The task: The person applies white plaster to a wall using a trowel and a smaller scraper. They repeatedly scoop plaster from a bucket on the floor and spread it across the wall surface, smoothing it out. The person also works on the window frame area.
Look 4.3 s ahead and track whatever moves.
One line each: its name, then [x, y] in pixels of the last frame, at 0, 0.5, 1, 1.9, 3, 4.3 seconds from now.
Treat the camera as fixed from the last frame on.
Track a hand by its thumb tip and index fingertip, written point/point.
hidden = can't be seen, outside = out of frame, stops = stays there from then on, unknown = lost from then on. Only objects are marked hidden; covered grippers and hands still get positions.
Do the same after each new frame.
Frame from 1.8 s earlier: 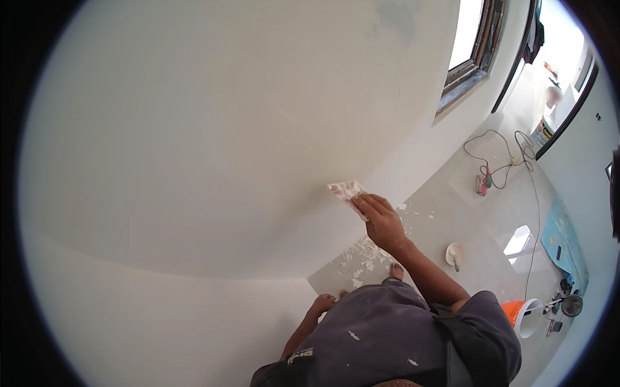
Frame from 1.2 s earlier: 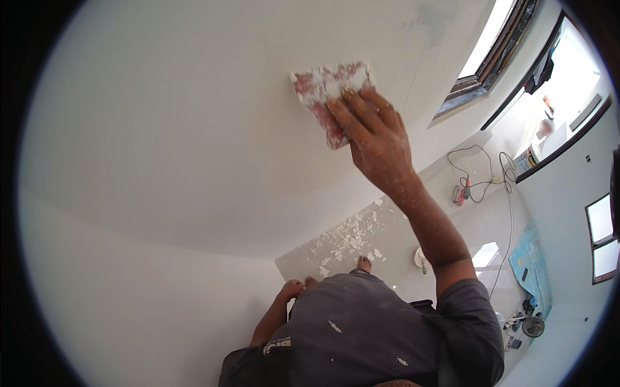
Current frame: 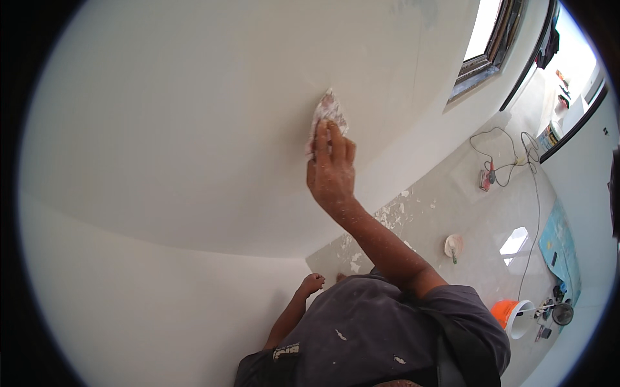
red plaster-covered scraper: [328, 116] [338, 64] [332, 169] [323, 101] [337, 135] [413, 173]
left hand: [324, 278]/[324, 280] [330, 285]/[329, 287] [330, 287]/[328, 288] [331, 285]/[330, 286] [335, 288]/[333, 289] [336, 289]/[335, 290]
right hand: [317, 160]/[323, 127] [369, 101]/[334, 76] [345, 190]/[326, 176] [320, 143]/[312, 111] [362, 156]/[333, 156] [423, 177]/[411, 161]

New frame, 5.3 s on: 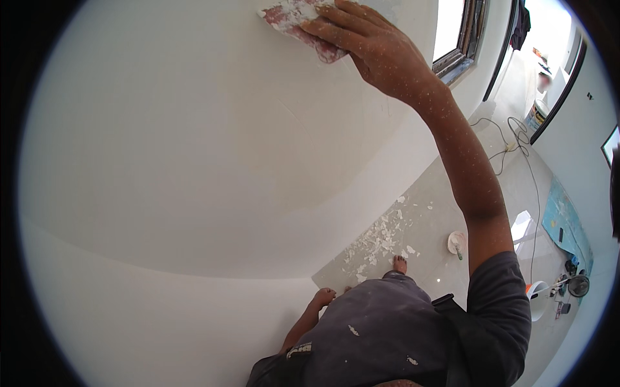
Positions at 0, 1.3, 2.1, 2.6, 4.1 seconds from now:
red plaster-covered scraper: [305, 21] [323, 51] [318, 152] [321, 183] [327, 204]
right hand: [344, 41]/[309, 24] [361, 79]/[340, 54] [340, 172]/[319, 158] [337, 205]/[322, 190] [338, 222]/[335, 204]

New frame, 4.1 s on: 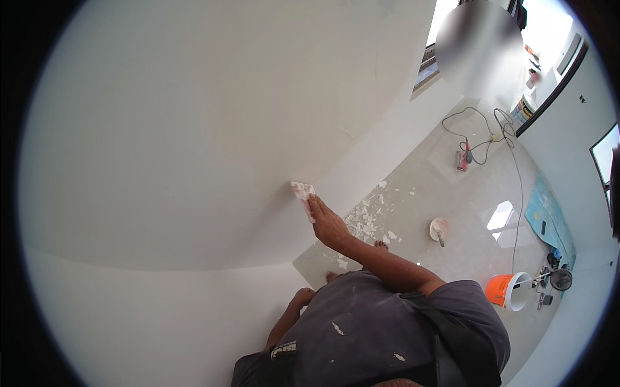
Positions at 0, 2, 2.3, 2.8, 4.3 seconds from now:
red plaster-covered scraper: [304, 195] [299, 187] [262, 243] [408, 101] [291, 185]
right hand: [316, 216]/[313, 195] [303, 212]/[303, 190] [285, 249]/[271, 234] [411, 114]/[414, 98] [311, 208]/[299, 186]

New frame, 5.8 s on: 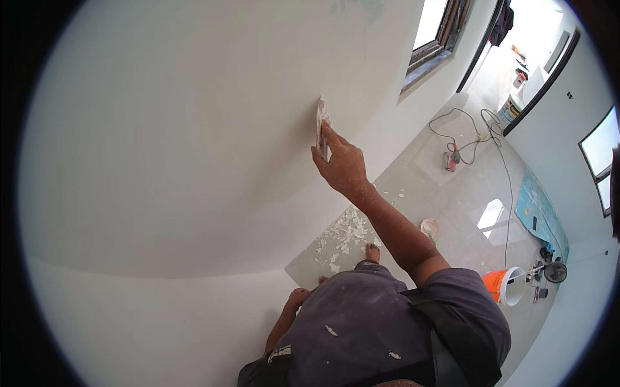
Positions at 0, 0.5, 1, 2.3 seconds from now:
red plaster-covered scraper: [323, 124] [268, 174] [398, 61] [305, 107]
right hand: [315, 150]/[327, 122] [267, 209]/[270, 174] [405, 74]/[405, 57] [296, 140]/[307, 108]

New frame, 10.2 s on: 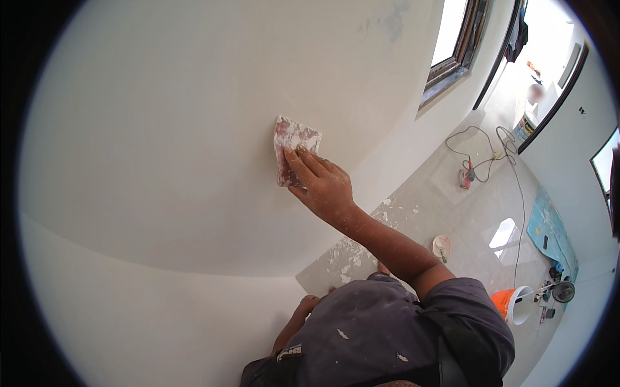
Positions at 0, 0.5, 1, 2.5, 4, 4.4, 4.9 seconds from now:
red plaster-covered scraper: [294, 145] [275, 196] [412, 23] [287, 182] [355, 139] [319, 159] [291, 164]
right hand: [293, 184]/[288, 147] [306, 208]/[295, 189] [419, 40]/[418, 20] [287, 216]/[283, 182] [351, 159]/[357, 139] [313, 184]/[320, 158] [315, 174]/[301, 161]

